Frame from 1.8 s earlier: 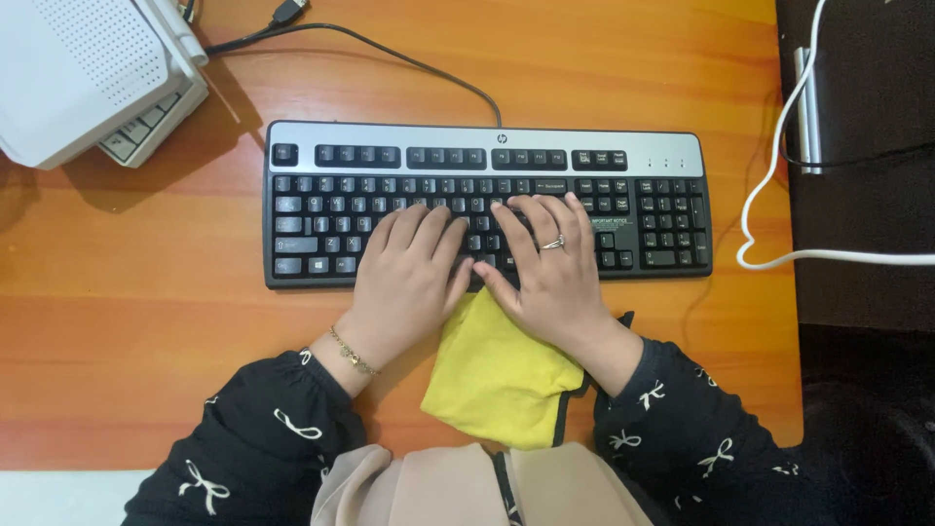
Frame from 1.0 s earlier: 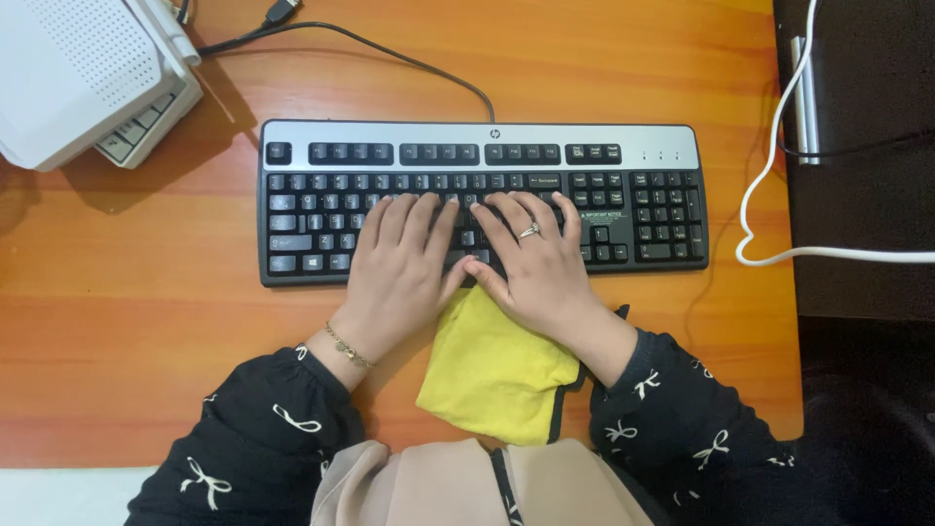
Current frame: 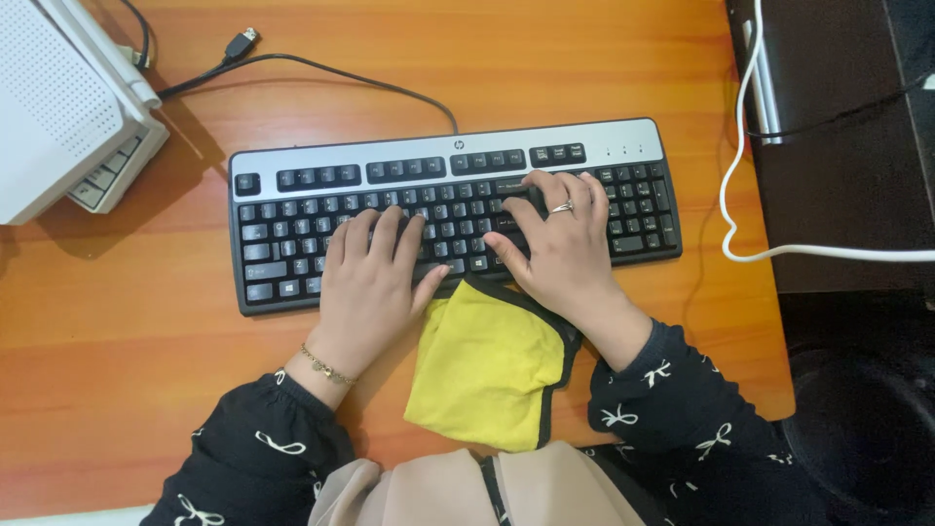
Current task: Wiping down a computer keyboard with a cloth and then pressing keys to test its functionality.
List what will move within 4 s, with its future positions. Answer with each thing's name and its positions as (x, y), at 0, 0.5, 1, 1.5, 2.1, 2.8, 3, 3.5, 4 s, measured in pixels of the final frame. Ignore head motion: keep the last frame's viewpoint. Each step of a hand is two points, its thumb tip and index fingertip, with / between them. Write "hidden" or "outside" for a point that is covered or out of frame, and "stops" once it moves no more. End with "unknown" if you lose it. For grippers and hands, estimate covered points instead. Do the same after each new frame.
left hand: (445, 270)/(417, 217) (445, 269)/(417, 215) (444, 272)/(421, 225) (444, 275)/(425, 251) (436, 265)/(412, 223) (437, 268)/(411, 234) (437, 266)/(417, 237) (438, 269)/(418, 236) (440, 273)/(424, 256)
right hand: (487, 241)/(510, 206) (495, 233)/(520, 182) (495, 233)/(513, 189) (507, 235)/(497, 205) (492, 245)/(486, 219) (476, 258)/(472, 237) (474, 257)/(468, 236) (453, 278)/(446, 235) (453, 276)/(458, 244)

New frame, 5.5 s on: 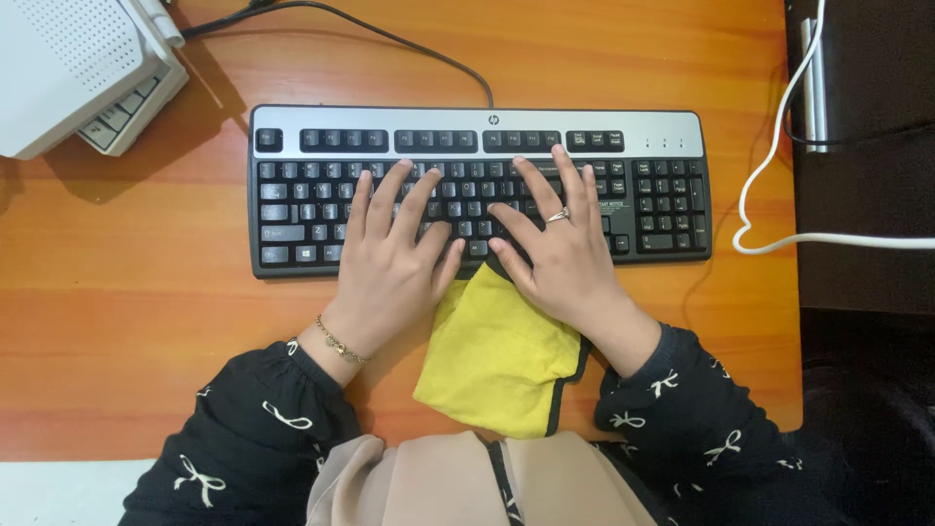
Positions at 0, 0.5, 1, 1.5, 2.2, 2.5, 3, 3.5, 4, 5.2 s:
left hand: (457, 244)/(438, 237) (457, 245)/(445, 188) (464, 246)/(432, 163) (465, 246)/(430, 160) (465, 253)/(432, 178) (465, 248)/(440, 190) (460, 244)/(442, 195) (464, 245)/(445, 194) (468, 251)/(451, 196) (465, 254)/(452, 217)
right hand: (493, 246)/(495, 216) (487, 252)/(507, 175) (481, 255)/(510, 172) (481, 257)/(510, 171) (493, 244)/(522, 180) (493, 245)/(520, 182) (489, 250)/(516, 189) (482, 259)/(499, 201) (478, 257)/(497, 199) (468, 263)/(481, 204)

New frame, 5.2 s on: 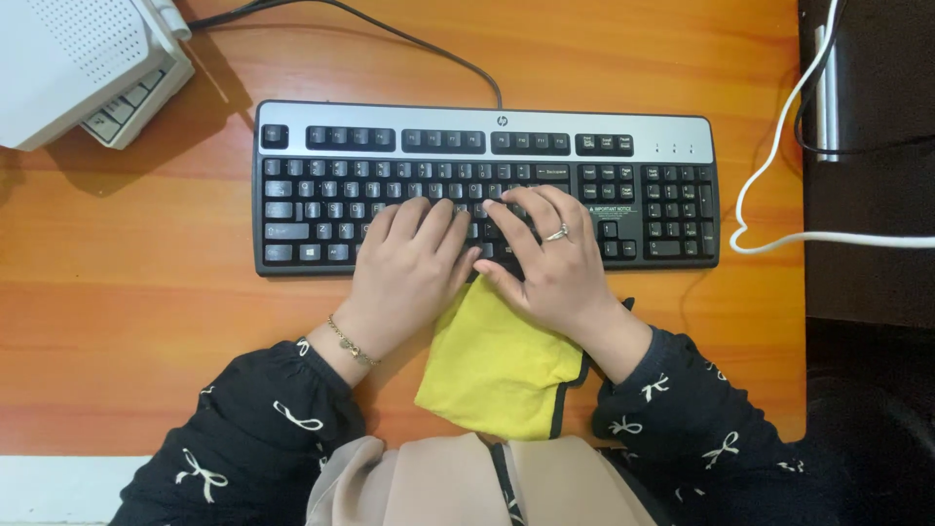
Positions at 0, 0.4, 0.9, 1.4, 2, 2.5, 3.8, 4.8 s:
yellow cloth with dark trim: (497, 361) (497, 361) (497, 361) (497, 361) (497, 361) (497, 361) (619, 204) (526, 115)
left hand: (473, 254)/(462, 217) (471, 258)/(461, 217) (474, 256)/(469, 214) (471, 258)/(464, 234) (472, 259)/(470, 230) (476, 258)/(466, 240) (485, 268)/(482, 202) (492, 281)/(477, 196)
right hand: (476, 264)/(491, 205) (480, 262)/(496, 207) (479, 268)/(497, 215) (485, 264)/(499, 217) (483, 260)/(499, 230) (498, 250)/(515, 215) (650, 236)/(682, 205) (525, 123)/(547, 69)

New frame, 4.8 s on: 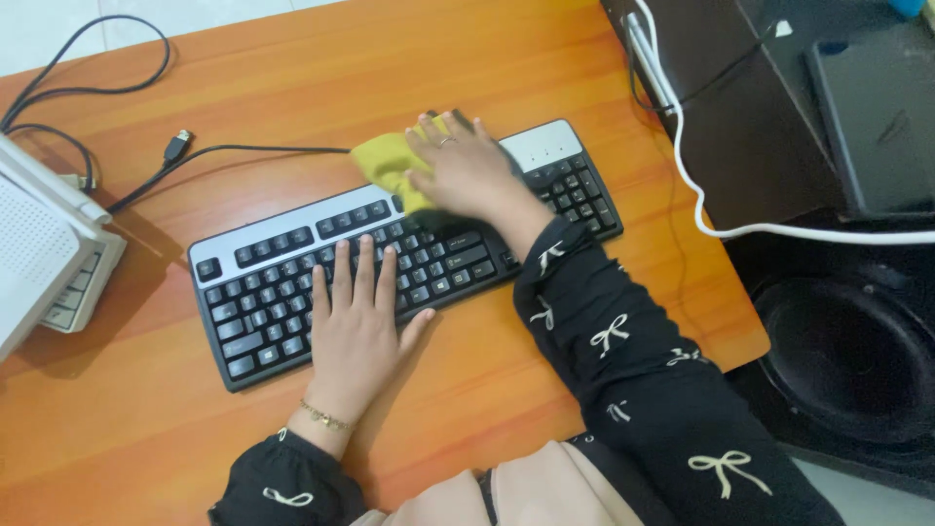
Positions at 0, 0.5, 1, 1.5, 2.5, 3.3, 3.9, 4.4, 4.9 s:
yellow cloth with dark trim: (413, 168) (534, 119) (482, 140) (374, 167) (443, 153) (211, 221) (188, 225) (196, 224) (270, 199)
left hand: (431, 312)/(387, 248) (429, 314)/(383, 252) (426, 317)/(381, 252) (427, 316)/(379, 250) (423, 318)/(376, 256) (402, 322)/(375, 262) (396, 314)/(384, 265) (399, 315)/(384, 266) (412, 324)/(366, 258)
right hand: (409, 176)/(410, 128) (537, 121)/(543, 85) (468, 159)/(482, 75) (372, 198)/(362, 100) (439, 177)/(436, 86) (205, 253)/(164, 185) (179, 265)/(149, 199) (179, 261)/(154, 202) (263, 224)/(231, 175)

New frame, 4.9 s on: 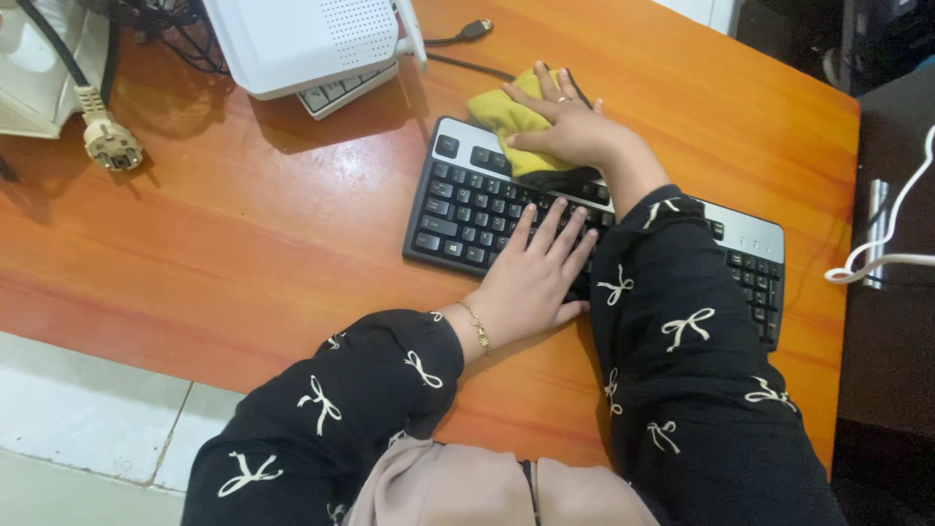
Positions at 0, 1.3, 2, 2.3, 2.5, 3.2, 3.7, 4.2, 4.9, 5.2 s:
yellow cloth with dark trim: (524, 129) (778, 259) (768, 320) (766, 246) (766, 211) (765, 291) (755, 339) (743, 294) (751, 216) (747, 222)
right hand: (506, 144)/(505, 89) (775, 263)/(800, 231) (764, 317)/(800, 287) (759, 241)/(793, 210) (760, 210)/(786, 183) (749, 292)/(792, 250) (723, 339)/(776, 302) (725, 278)/(765, 244) (748, 195)/(777, 171) (738, 204)/(763, 172)

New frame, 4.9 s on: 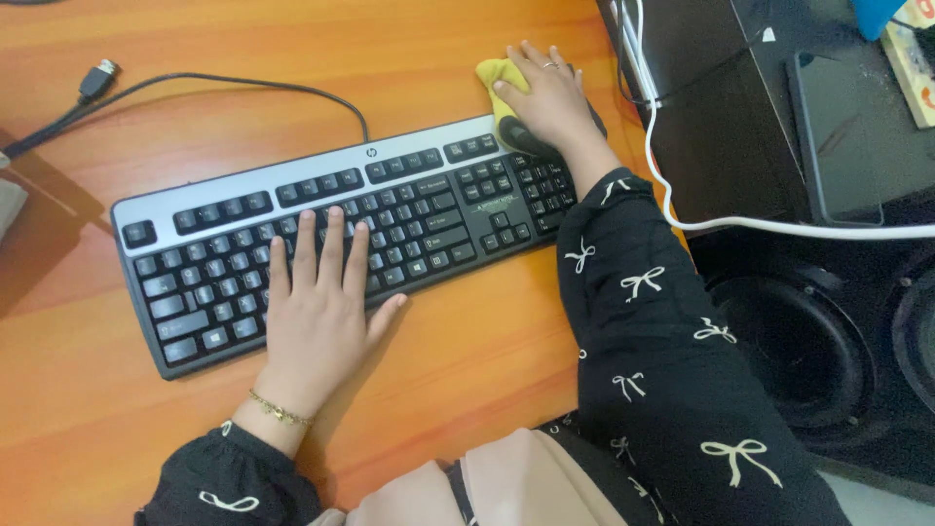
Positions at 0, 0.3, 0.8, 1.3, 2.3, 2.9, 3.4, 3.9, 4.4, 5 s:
yellow cloth with dark trim: (516, 102) (517, 108) (575, 220) (617, 247) (584, 208) (598, 249) (605, 288) (575, 271) stops
right hand: (499, 84)/(514, 45) (499, 96)/(505, 51) (554, 210)/(580, 154) (610, 231)/(628, 203) (579, 188)/(570, 158) (591, 232)/(585, 195) (595, 268)/(592, 235) (517, 165)/(526, 114) (509, 175)/(506, 133) (536, 171)/(545, 164)

